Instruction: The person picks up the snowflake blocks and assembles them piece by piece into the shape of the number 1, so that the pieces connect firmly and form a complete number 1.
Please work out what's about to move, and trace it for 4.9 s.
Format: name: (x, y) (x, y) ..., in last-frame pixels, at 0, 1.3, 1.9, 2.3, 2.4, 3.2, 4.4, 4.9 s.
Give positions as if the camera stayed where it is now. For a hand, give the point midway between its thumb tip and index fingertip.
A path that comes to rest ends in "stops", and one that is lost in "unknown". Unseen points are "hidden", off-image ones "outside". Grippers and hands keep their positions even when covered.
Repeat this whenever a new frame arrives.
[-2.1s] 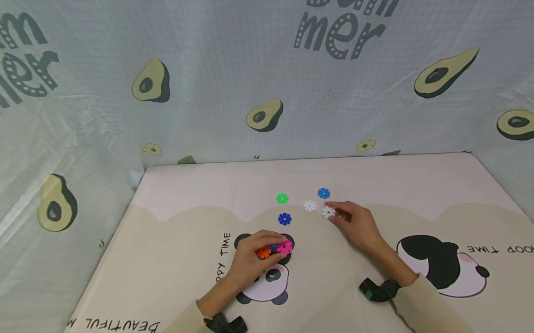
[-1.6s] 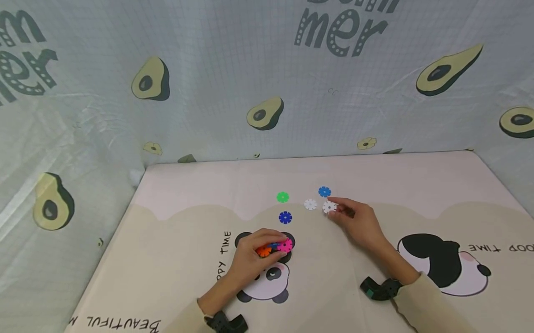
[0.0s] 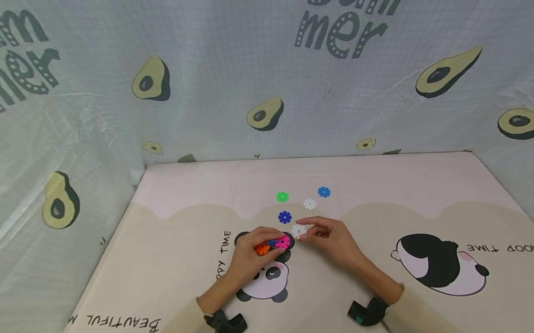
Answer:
white snowflake block: (299, 231) (294, 239) (293, 241) (293, 241) (292, 241) (292, 243) (290, 238) (288, 238)
right hand: (295, 230) (290, 238) (290, 240) (289, 240) (289, 240) (287, 243) (289, 236) (288, 236)

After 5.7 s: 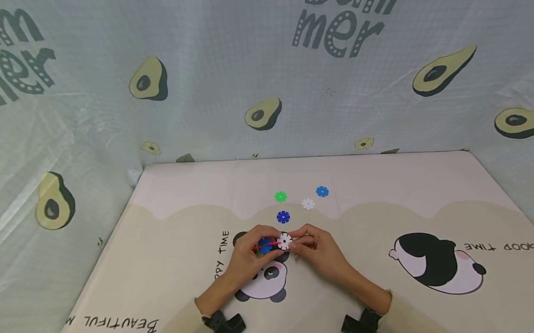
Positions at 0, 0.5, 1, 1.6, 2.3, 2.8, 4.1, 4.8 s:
right hand: (286, 241) (285, 243) (284, 246) (297, 219) (304, 206) stops

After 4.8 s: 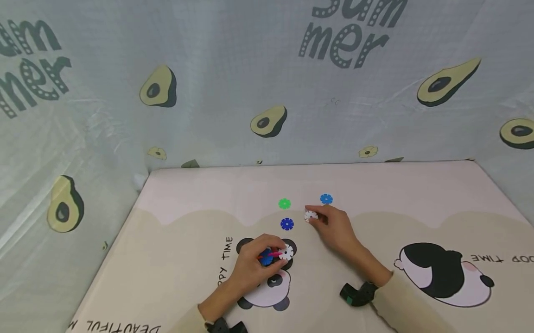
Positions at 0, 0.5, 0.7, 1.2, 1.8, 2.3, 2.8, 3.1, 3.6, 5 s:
white snowflake block: (310, 216) (312, 221) (308, 226) (300, 244) (297, 249) (297, 250) (297, 251) (297, 253) (297, 251) (288, 246)
right hand: (305, 214) (307, 219) (305, 224) (297, 242) (294, 248) (293, 249) (293, 251) (292, 254) (293, 250) (292, 245)

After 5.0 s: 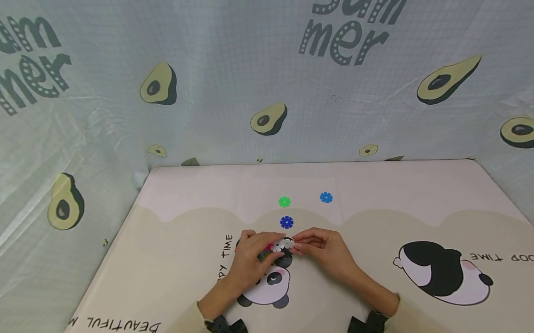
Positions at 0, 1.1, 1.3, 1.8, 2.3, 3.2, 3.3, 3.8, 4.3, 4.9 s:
white snowflake block: (278, 246) (272, 241) (272, 241) (272, 240) (270, 239) (272, 240) (271, 241) (272, 241) stops
white snowflake block: (287, 243) (282, 237) (281, 237) (280, 237) (279, 236) (281, 238) (281, 239) (281, 239) (283, 240) (285, 243)
dark blue snowflake block: (286, 222) (287, 222) (286, 222) (286, 222) (291, 222) (301, 224) (301, 226) (300, 235) (296, 239) (295, 241)
left hand: (281, 245) (276, 237) (275, 237) (274, 237) (273, 235) (274, 236) (274, 236) (274, 238) stops
right hand: (291, 243) (286, 220) (284, 220) (284, 221) (287, 221) (299, 224) (299, 226) (298, 236) (296, 239) (295, 241)

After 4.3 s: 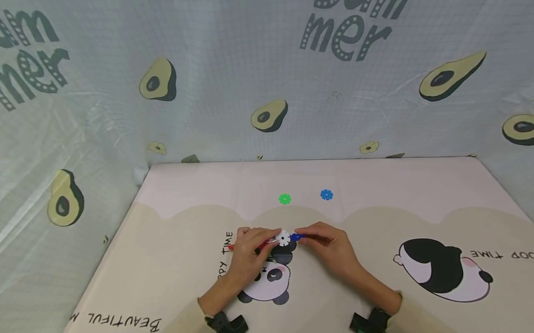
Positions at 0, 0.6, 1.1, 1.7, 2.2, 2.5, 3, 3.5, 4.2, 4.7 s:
left hand: (276, 236) (277, 237) (278, 239) (279, 241) (280, 243) (279, 240) (278, 238) (279, 240) (283, 245) (283, 244)

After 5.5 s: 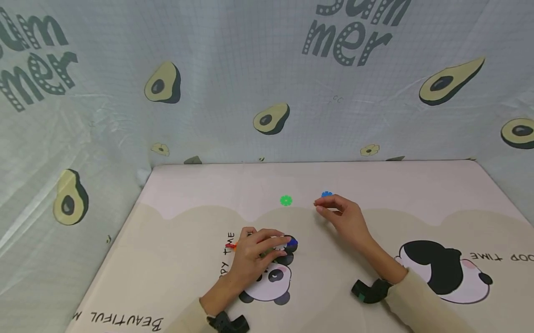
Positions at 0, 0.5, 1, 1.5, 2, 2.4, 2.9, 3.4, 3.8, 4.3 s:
light blue snowflake block: (327, 195) (327, 195) (328, 195) (328, 195) (329, 195) (330, 198) (329, 199) (328, 206) (323, 212) (315, 225)
right hand: (314, 207) (321, 195) (323, 194) (322, 194) (324, 194) (323, 197) (321, 199) (320, 205) (319, 210) (311, 224)

